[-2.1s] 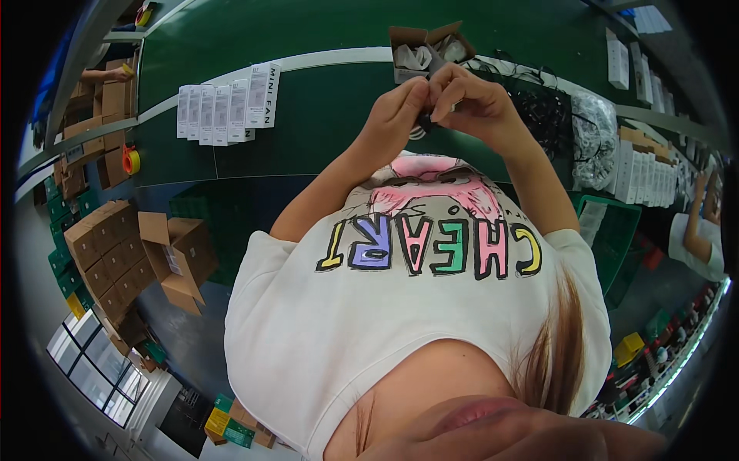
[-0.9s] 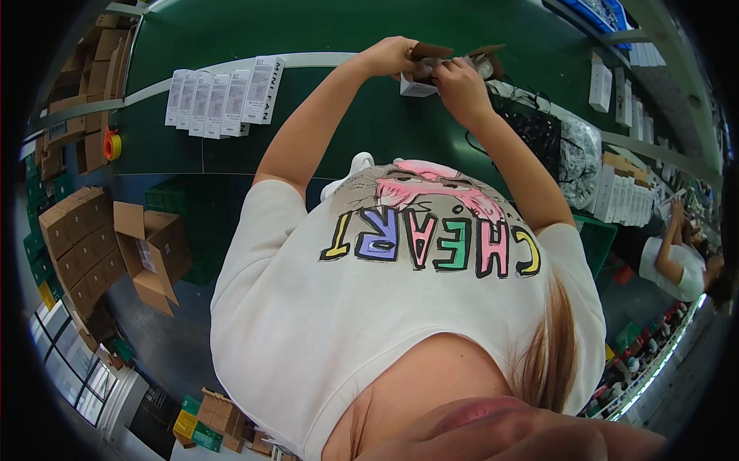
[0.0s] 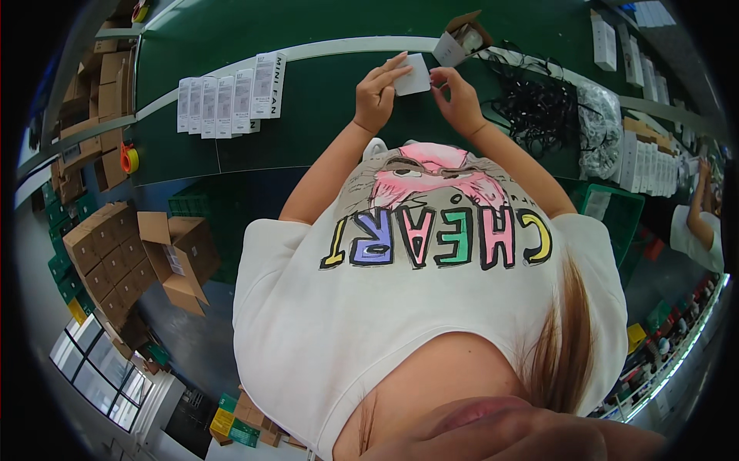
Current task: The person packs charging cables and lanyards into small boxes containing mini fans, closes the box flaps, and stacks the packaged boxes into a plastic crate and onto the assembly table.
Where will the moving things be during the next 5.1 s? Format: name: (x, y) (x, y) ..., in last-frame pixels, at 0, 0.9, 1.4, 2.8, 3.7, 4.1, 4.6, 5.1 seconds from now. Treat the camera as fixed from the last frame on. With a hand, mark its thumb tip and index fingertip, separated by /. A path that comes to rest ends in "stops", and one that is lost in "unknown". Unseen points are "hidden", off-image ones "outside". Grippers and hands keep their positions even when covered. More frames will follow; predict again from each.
white mini fan box: (411, 75) (395, 78) (306, 91) (279, 92) stops
black lanyard: hidden hidden (518, 119) (650, 151) (578, 135) (559, 116) (541, 154) (503, 124)
coiled white charging cable: hidden hidden hidden hidden (621, 154) (560, 129) (537, 177) hidden
left hand: (394, 84)/(410, 67) (398, 82)/(381, 47) (309, 76)/(287, 60) (626, 132)/(616, 137) (573, 138)/(576, 134) (565, 115)/(565, 99) (529, 132)/(515, 133) (495, 123)/(481, 116)
right hand: (433, 88)/(432, 72) (455, 112)/(456, 96) (519, 104)/(517, 104) (695, 188)/(701, 169) (620, 152)/(621, 147) (567, 135)/(566, 116) (558, 163)/(551, 156) (501, 124)/(497, 119)

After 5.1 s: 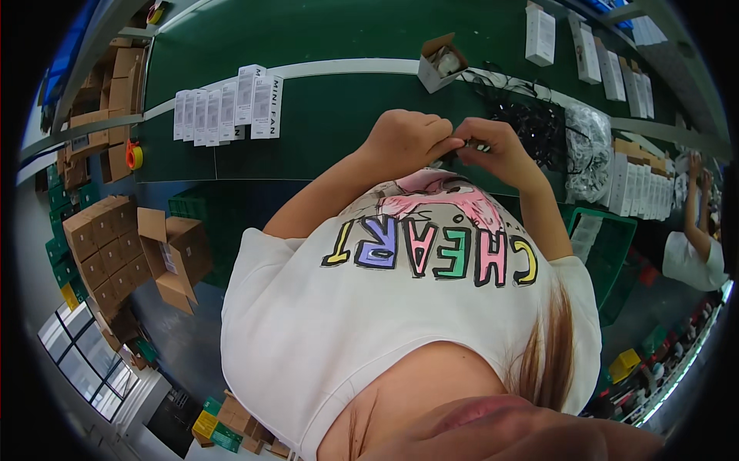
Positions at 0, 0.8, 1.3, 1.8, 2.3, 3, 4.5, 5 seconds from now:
white mini fan box: (441, 66) (446, 73) (441, 68) (443, 74) (435, 94) (439, 94) (238, 85) (238, 85)
black lanyard: (464, 144) (451, 67) (442, 65) hidden hidden hidden hidden hidden
left hand: (455, 143)/(441, 137) (442, 68)/(444, 56) (443, 64)/(449, 53) (430, 66)/(443, 57) (425, 88)/(430, 82) (429, 105)/(441, 88) (353, 59)/(339, 35) (527, 51)/(509, 17)
right hand: (463, 145)/(459, 139) (461, 69)/(463, 62) (456, 84)/(452, 79) (463, 95)/(456, 84) (429, 124)/(432, 107) (453, 112)/(456, 88) (513, 106)/(517, 102) (556, 73)/(579, 67)

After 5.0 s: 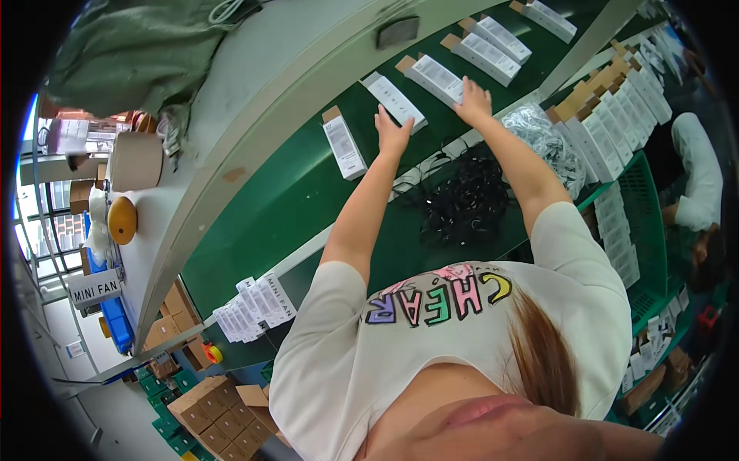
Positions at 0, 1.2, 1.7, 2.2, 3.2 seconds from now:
row of white mini fan boxes: (436, 80) (424, 99) (428, 106) (433, 113) (313, 181)
left hand: (413, 120)/(377, 104) (376, 127)/(364, 128) (367, 133)/(356, 133) (379, 126)/(361, 134) (295, 206)/(296, 208)
right hand: (455, 105)/(465, 76) (460, 59)/(466, 49) (527, 24)/(536, 11) (452, 61)/(457, 61) (336, 143)/(335, 130)

